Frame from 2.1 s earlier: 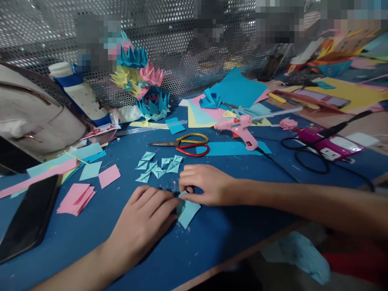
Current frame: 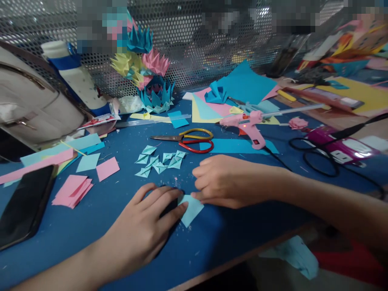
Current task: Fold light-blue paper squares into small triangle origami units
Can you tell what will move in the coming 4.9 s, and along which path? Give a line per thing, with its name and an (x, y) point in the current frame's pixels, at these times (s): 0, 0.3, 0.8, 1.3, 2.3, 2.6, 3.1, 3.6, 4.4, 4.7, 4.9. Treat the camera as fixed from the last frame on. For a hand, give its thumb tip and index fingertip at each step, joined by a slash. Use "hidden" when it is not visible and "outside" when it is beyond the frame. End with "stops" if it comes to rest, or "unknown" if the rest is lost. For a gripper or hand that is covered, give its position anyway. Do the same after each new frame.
left hand: (171, 216)/(189, 205) (172, 218)/(194, 206) (173, 224)/(194, 215) (174, 227)/(194, 214) (175, 226)/(196, 211) (176, 226)/(197, 211) (175, 229)/(196, 205) (174, 229)/(193, 205) (177, 229)/(195, 209) (181, 230)/(197, 208) (181, 234)/(197, 210)
right hand: (196, 200)/(211, 199) (202, 214)/(195, 199) (192, 205)/(195, 204) (187, 206)/(191, 203) (186, 203)/(190, 202) (185, 204)/(189, 200) (190, 197)/(190, 197) (193, 197)/(193, 197) (186, 201)/(192, 199) (185, 201)/(190, 194) (186, 198)/(191, 193)

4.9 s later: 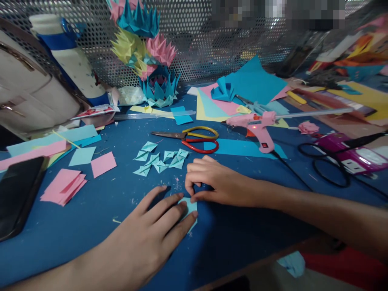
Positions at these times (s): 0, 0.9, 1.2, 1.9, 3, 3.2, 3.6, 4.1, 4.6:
left hand: (182, 241)/(199, 215) (177, 240)/(197, 218) (188, 239)/(194, 216) (193, 225)/(193, 220) (186, 207)/(189, 214) (185, 205)/(187, 212) (188, 277)/(194, 239) (192, 290)/(196, 227) (200, 288)/(201, 223)
right hand: (188, 202)/(193, 196) (206, 219)/(205, 216) (205, 231)/(207, 226) (198, 221)/(199, 218) (197, 220)/(196, 217) (198, 220)/(196, 222) (199, 216)/(198, 223) (198, 215)/(195, 218) (195, 212)/(193, 214)

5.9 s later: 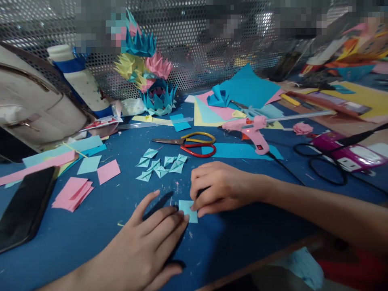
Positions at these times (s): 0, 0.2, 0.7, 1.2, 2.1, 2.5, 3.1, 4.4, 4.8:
left hand: (189, 263)/(191, 222) (190, 262)/(190, 226) (185, 252)/(191, 219) (179, 244)/(187, 225) (183, 243)/(191, 217) (183, 246)/(194, 215) (175, 239)/(190, 226) (184, 246)/(189, 216) (183, 247)/(189, 216)
right hand: (200, 218)/(197, 213) (200, 214)/(196, 209) (193, 214)/(182, 204) (197, 209)/(197, 205) (197, 212)/(203, 211) (191, 200)/(193, 198) (190, 205)/(182, 194) (190, 191)/(189, 196) (192, 190)/(188, 197)

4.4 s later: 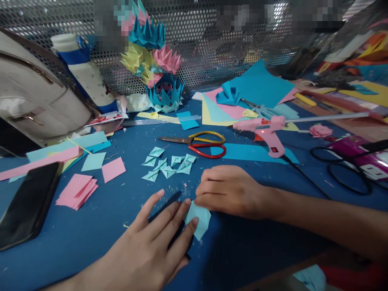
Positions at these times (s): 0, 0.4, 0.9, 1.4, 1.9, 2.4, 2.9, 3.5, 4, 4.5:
left hand: (193, 253)/(199, 221) (193, 255)/(198, 222) (189, 265)/(200, 223) (188, 264)/(197, 224) (188, 263)/(197, 229) (189, 259)/(194, 219) (186, 262)/(196, 217) (191, 270)/(205, 219) (202, 282)/(215, 223) (198, 272)/(214, 225)
right hand: (201, 195)/(198, 200) (203, 194)/(197, 201) (201, 209)/(208, 204) (195, 198)/(200, 198) (196, 201)/(201, 202) (194, 204)/(200, 204) (206, 207)/(222, 206) (211, 212)/(211, 211) (209, 211)/(209, 209) (211, 215)/(211, 214)

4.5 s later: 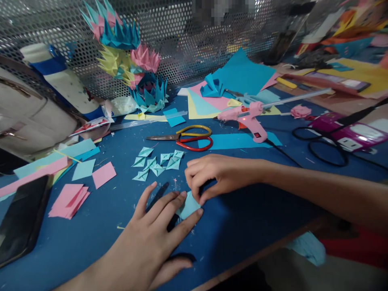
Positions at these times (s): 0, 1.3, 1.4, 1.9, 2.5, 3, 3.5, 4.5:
left hand: (192, 260)/(203, 213) (195, 261)/(201, 210) (194, 260)/(200, 211) (197, 260)/(200, 207) (198, 258)/(201, 207) (197, 255)/(200, 204) stops
right hand: (199, 204)/(200, 204) (201, 202)/(196, 198) (200, 201)/(199, 197) (193, 198)/(196, 197) (195, 196)/(196, 196) stops

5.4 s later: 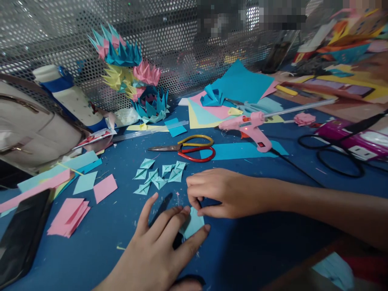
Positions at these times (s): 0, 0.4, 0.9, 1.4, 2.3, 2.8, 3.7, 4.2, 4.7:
left hand: (207, 285)/(209, 228) (200, 275)/(207, 231) (201, 275)/(206, 231) (201, 269)/(208, 222) (202, 272)/(206, 222) (201, 271)/(206, 222) (199, 267)/(206, 222) (200, 267)/(205, 217) (198, 263)/(201, 217)

